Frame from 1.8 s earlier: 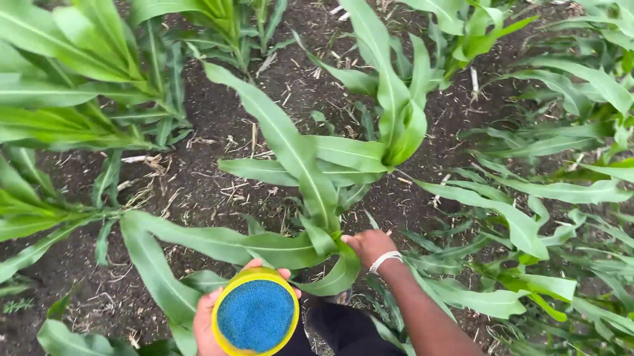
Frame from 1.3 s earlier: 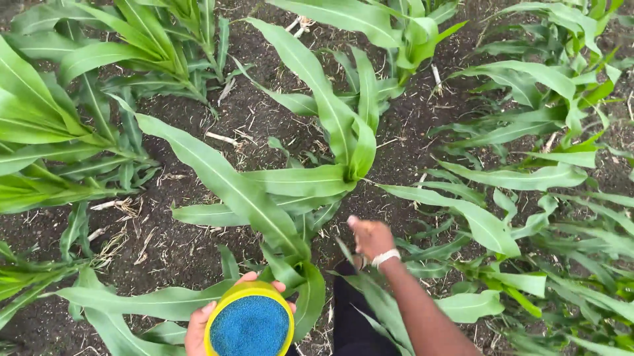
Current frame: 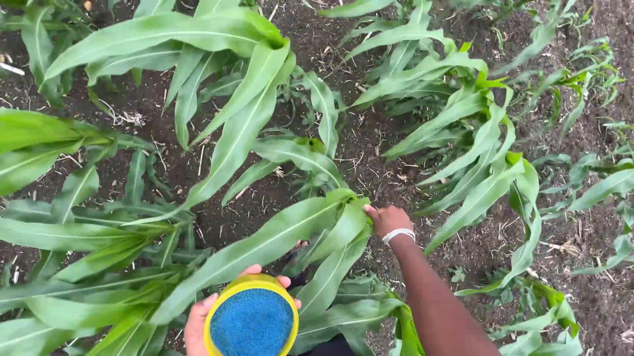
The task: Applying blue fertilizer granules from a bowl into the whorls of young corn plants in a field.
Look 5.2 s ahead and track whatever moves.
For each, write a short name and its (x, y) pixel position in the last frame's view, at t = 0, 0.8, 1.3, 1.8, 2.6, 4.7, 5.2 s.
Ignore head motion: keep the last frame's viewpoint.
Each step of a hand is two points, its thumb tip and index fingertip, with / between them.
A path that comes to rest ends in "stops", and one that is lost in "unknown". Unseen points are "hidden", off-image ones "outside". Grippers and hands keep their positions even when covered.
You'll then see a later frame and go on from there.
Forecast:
yellow bowl of blue fertilizer granules: (252, 319) (186, 193) (177, 169) (194, 152) (199, 161) hidden hidden
left hand: (213, 295)/(261, 266) (150, 171)/(195, 154) (147, 147)/(191, 132) (155, 157)/(194, 133) (164, 168)/(202, 141) unknown
right hand: (366, 207)/(381, 221) (185, 210)/(191, 205) (297, 144)/(293, 150) (330, 165)/(336, 168) (281, 69)/(288, 78) (66, 167)/(81, 169) outside/(16, 108)

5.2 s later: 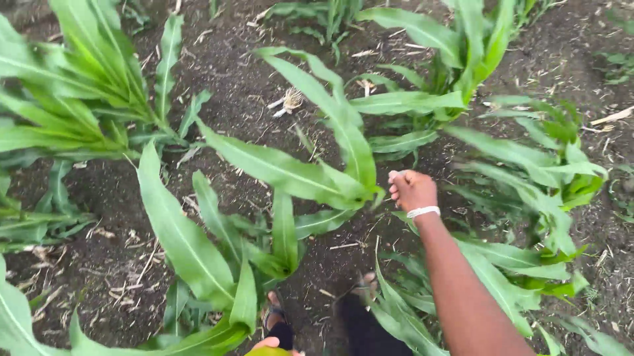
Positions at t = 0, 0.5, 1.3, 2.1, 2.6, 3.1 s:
yellow bowl of blue fertilizer granules: hidden (394, 255) (437, 205) (484, 139) (566, 101) (519, 79)
right hand: (394, 172)/(391, 180) (520, 233)/(509, 236) (519, 275)/(510, 285) (565, 223)/(553, 233) (541, 158)/(529, 167) (468, 107)/(463, 119)

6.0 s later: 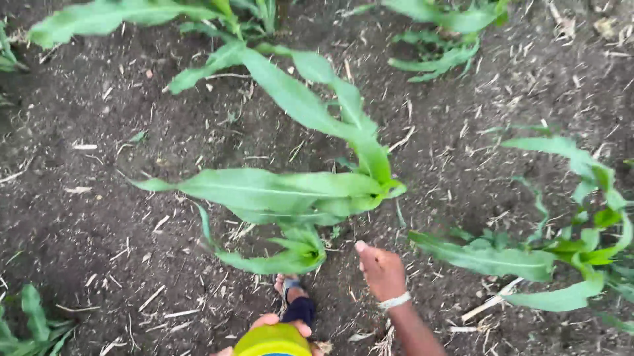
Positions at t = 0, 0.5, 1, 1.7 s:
yellow bowl of blue fertilizer granules: (272, 345) hidden hidden outside
right hand: (359, 247)/(363, 269) (419, 158)/(425, 177) (551, 256)/(550, 253) outside

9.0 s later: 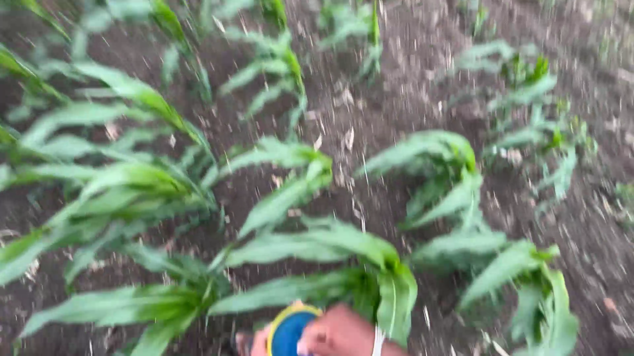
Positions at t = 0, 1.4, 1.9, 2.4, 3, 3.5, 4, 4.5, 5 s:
yellow bowl of blue fertilizer granules: hidden outside outside (173, 236) (217, 169) (210, 176) (184, 171) (122, 194) (143, 184)

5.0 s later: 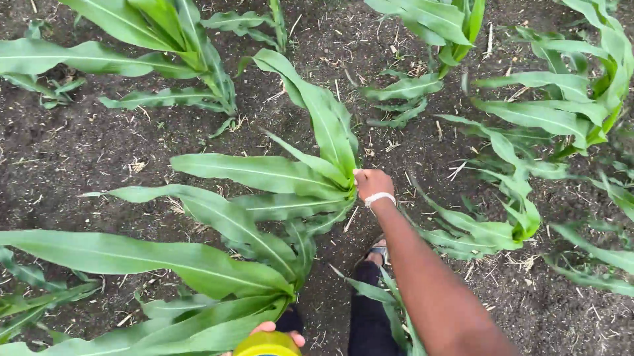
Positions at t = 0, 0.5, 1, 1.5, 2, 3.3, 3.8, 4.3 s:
yellow bowl of blue fertilizer granules: (266, 347) (406, 232) (545, 200) (520, 153) (503, 76) (465, 118) hidden hidden
left hand: (226, 339)/(271, 326) (379, 206)/(415, 202) (525, 170)/(551, 182) (499, 129)/(526, 131) (481, 59)/(503, 67) (464, 112)/(482, 127) unknown
right hand: (358, 171)/(360, 184) (451, 209)/(444, 218) (525, 255)/(515, 265) (521, 124)/(514, 139) (477, 62)/(475, 81) (598, 130)/(593, 138) (598, 83)/(597, 98) (484, 42)/(475, 47)

